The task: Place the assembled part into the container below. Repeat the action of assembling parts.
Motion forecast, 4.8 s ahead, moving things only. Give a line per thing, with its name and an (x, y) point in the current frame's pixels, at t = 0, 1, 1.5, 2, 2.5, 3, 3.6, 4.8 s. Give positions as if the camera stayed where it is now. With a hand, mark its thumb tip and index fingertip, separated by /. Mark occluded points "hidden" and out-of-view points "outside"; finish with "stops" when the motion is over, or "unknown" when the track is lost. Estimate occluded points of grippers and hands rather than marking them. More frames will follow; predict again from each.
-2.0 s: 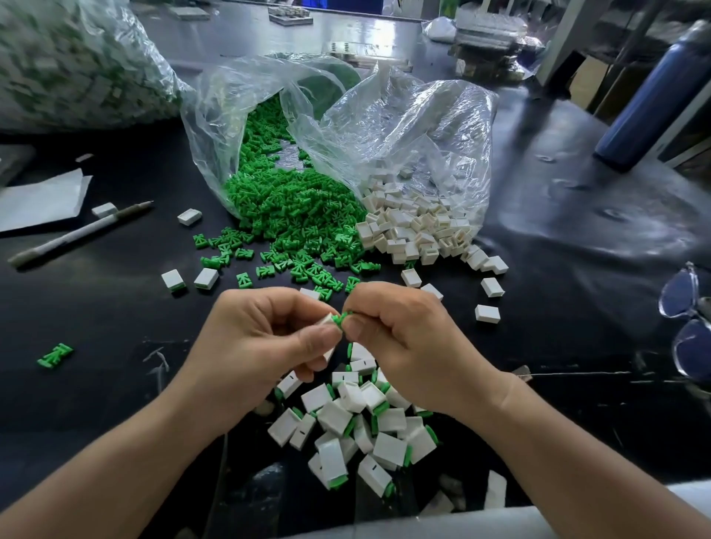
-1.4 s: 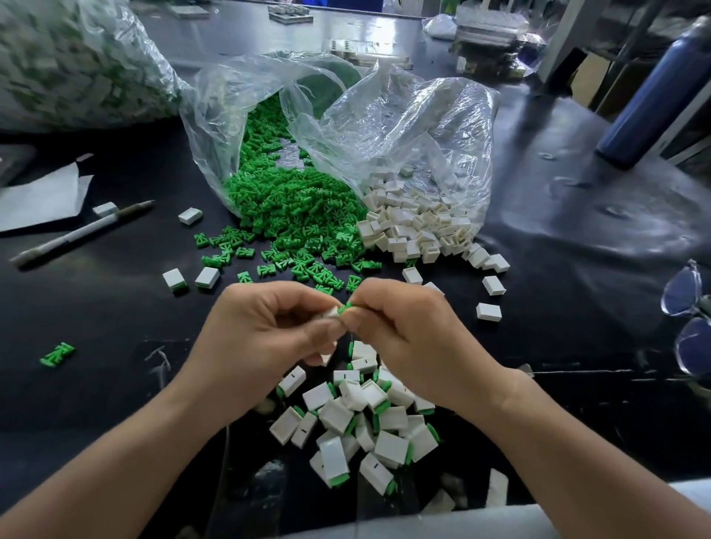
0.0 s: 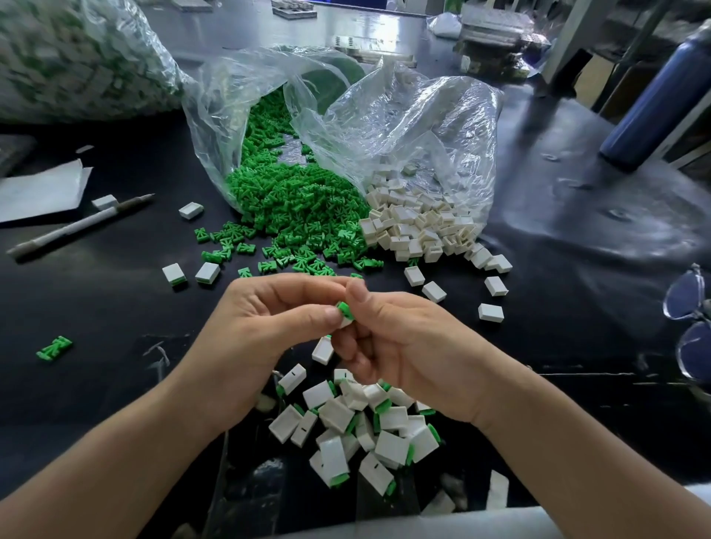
white plastic block: (342, 320) (333, 309) hidden hidden hidden (341, 318) (375, 370) (375, 370)
white plastic block: (434, 291) (434, 291) (434, 291) (434, 291) (434, 291) hidden hidden (343, 316)
left hand: (340, 323)/(363, 308) (360, 342)/(375, 313) (347, 325)/(367, 310) (350, 337)/(362, 317) (349, 335)/(363, 310) (346, 316)/(356, 300) (348, 315)/(358, 320) (345, 321)/(346, 313)
right hand: (350, 288)/(329, 331) (331, 299)/(332, 336) (340, 298)/(334, 336) (327, 299)/(332, 339) (326, 293)/(324, 341) (373, 262)/(383, 290) (412, 275)/(424, 255) (360, 281)/(347, 248)

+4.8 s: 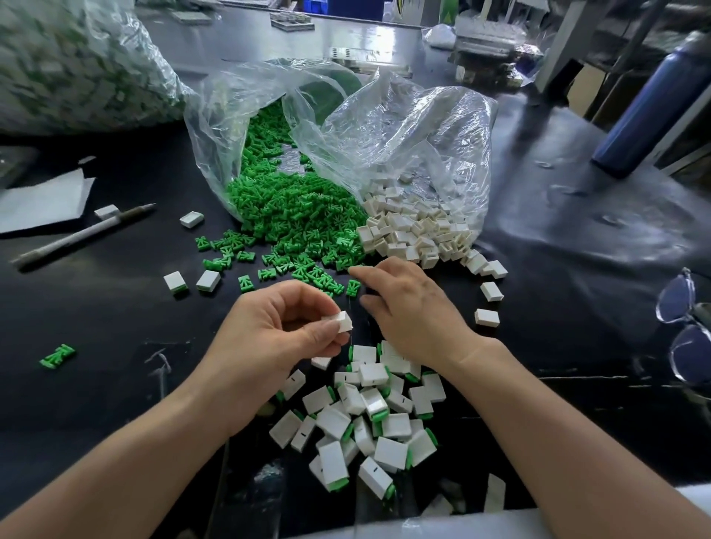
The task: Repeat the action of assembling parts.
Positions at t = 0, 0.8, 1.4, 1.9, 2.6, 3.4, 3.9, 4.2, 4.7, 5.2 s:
white plastic block: (341, 322) (336, 318) (332, 321) (327, 313) (331, 343) (340, 313) (332, 319) (337, 322) (345, 326) (346, 323)
green plastic clip: (352, 288) (359, 300) (346, 323) (342, 312) (346, 341) (352, 312) (345, 309) (341, 307) (342, 314) (346, 311)
left hand: (344, 327)/(344, 320) (346, 326)/(345, 316) (348, 329)/(344, 320) (344, 324)/(346, 312) (347, 361)/(348, 353) (354, 332)/(365, 312) (356, 330)/(381, 296) (353, 321)/(370, 292) (345, 338)/(361, 309) (342, 327)/(350, 286)
right hand: (358, 287)/(345, 255) (355, 304)/(350, 297) (345, 320)/(336, 318) (342, 313)/(346, 322) (346, 341)/(361, 353) (355, 284)/(323, 348) (344, 291)/(312, 341) (346, 295)/(329, 334) (347, 298)/(329, 343) (332, 302)/(339, 344)

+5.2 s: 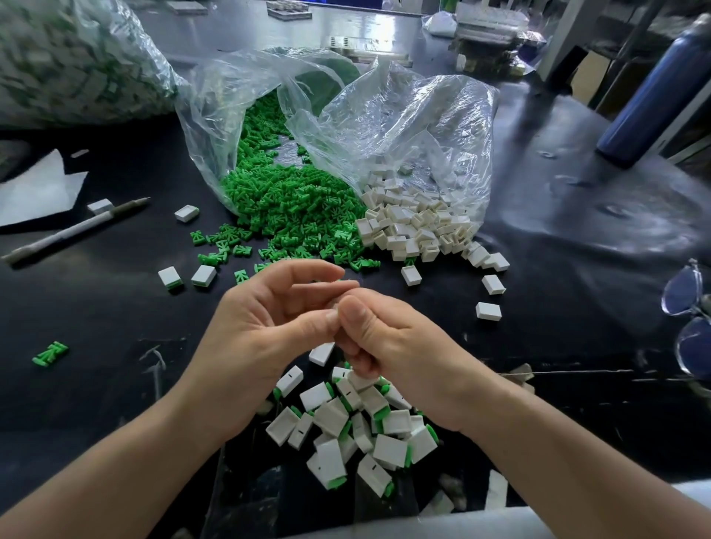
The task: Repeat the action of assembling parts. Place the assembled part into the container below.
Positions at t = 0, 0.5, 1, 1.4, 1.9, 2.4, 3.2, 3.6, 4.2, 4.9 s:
white plastic block: (343, 318) (345, 316) (347, 313) (366, 364) (358, 378) stops
green plastic clip: (342, 306) (345, 303) (349, 299) (358, 340) (370, 390) stops
white plastic block: (411, 276) (411, 276) (411, 276) (411, 276) (392, 274) (370, 285) (316, 313) (324, 323) (327, 308) (327, 315)
green plastic clip: hidden hidden hidden hidden hidden (332, 281) (332, 287) (341, 286) (357, 285) (341, 313)
left hand: (339, 322)/(347, 280) (342, 323)/(348, 277) (360, 319)/(361, 297) (398, 392)/(385, 345) (359, 346)/(342, 330) (332, 295)/(342, 300) (331, 321)/(342, 303) (346, 337)/(337, 318) (333, 314)/(338, 309) (342, 324)/(347, 315)
right hand: (329, 297)/(336, 340) (328, 299)/(313, 330) (356, 266)/(338, 338) (405, 257)/(402, 249) (388, 268)/(386, 259) (346, 288)/(348, 290) (340, 295)/(324, 280) (344, 302)/(321, 285) (359, 286)/(362, 287) (342, 318)/(344, 312)

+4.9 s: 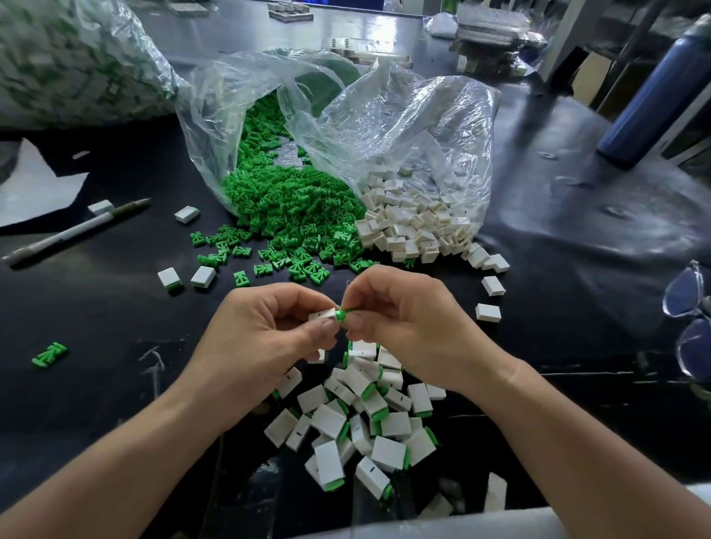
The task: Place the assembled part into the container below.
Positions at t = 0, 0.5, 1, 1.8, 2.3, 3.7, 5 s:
white plastic block: (323, 317) (322, 307) (332, 339) (332, 315) hidden (344, 319) hidden
green plastic clip: (340, 315) (337, 304) (338, 306) (339, 310) (338, 298) (339, 309) hidden
left hand: (340, 326)/(346, 316) (343, 321)/(346, 306) (350, 351)/(349, 344) (349, 328)/(366, 299) (347, 315)/(365, 294) (333, 317)/(360, 298) (352, 333)/(368, 302)
right hand: (341, 319)/(343, 313) (336, 306)/(343, 323) (349, 333)/(357, 346) (347, 287)/(324, 347) (340, 288)/(315, 343) (340, 291)/(321, 339) (327, 289)/(332, 345)

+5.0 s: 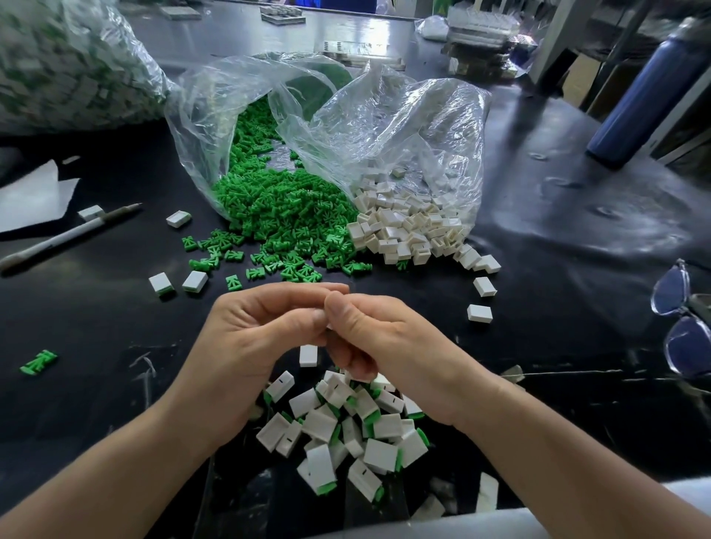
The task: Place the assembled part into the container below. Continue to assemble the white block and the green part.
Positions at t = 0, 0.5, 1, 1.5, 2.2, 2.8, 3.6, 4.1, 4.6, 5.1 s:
white plastic block: hidden hidden (422, 252) (406, 265) (322, 311) (327, 316) (318, 309) (323, 313) (323, 316) (319, 335)
green plastic clip: (332, 316) (332, 316) (332, 316) (332, 316) (332, 316) (340, 304) (351, 289) (341, 302) (335, 310) (330, 334)
left hand: (342, 336)/(358, 305) (361, 375)/(373, 338) (342, 335)/(360, 321) (328, 316)/(341, 297) (326, 319)/(329, 315) (334, 328)/(332, 320) (326, 315)/(323, 312) (335, 319)/(333, 312) (334, 322)/(333, 315) (336, 349)/(335, 347)
right hand: (317, 293)/(323, 348) (384, 261)/(380, 261) (420, 258)/(419, 231) (404, 254)/(397, 240) (335, 294)/(330, 291) (319, 331)/(325, 319) (342, 294)/(331, 291) (337, 302)/(334, 303) (328, 310)/(336, 329) (328, 331)/(342, 345)

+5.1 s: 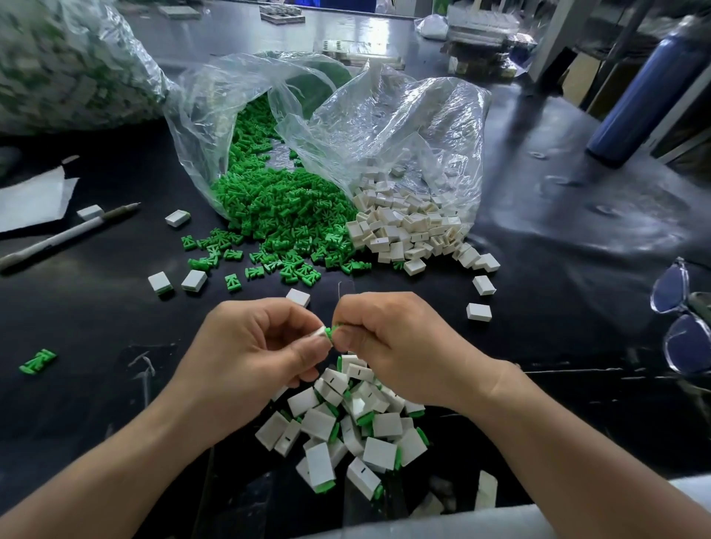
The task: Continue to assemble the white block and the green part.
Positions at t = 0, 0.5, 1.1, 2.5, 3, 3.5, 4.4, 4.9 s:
white plastic block: (318, 333) (324, 349) (324, 305) hidden hidden hidden hidden (323, 317)
green plastic clip: (329, 332) (332, 348) (338, 300) hidden hidden (336, 309) hidden hidden
left hand: (335, 347)/(334, 346) (331, 361)/(332, 361) (327, 323)/(338, 312) (350, 327)/(358, 299) unknown
right hand: (327, 329)/(341, 343) (325, 340)/(343, 350) (353, 271)/(319, 335) (328, 285)/(288, 332) (313, 295)/(294, 346) (328, 278)/(285, 336) (318, 306)/(320, 348) (328, 326)/(296, 307)

